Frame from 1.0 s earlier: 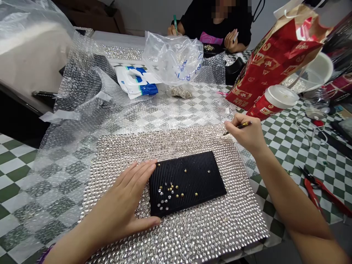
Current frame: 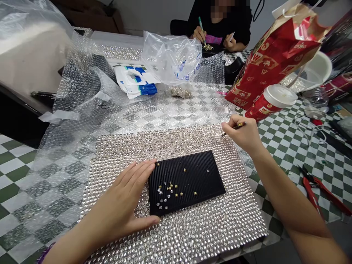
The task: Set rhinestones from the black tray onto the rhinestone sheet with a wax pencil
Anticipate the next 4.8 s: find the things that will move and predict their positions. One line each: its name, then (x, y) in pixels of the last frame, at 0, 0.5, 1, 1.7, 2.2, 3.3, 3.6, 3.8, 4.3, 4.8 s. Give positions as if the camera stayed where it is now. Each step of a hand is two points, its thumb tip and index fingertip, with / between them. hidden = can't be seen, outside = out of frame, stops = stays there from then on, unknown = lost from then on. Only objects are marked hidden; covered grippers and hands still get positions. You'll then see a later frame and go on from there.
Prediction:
black and yellow wax pencil: (234, 128) (201, 173) (188, 179) (212, 152) (231, 132) (195, 184) (188, 187) (194, 175) (242, 130) (237, 132)
right hand: (225, 124)/(237, 132) (187, 165)/(202, 178) (175, 170)/(192, 184) (197, 142)/(210, 158) (220, 127)/(231, 136) (176, 176)/(196, 191) (171, 180)/(189, 194) (178, 167)/(194, 181) (231, 118)/(240, 131) (230, 124)/(239, 134)

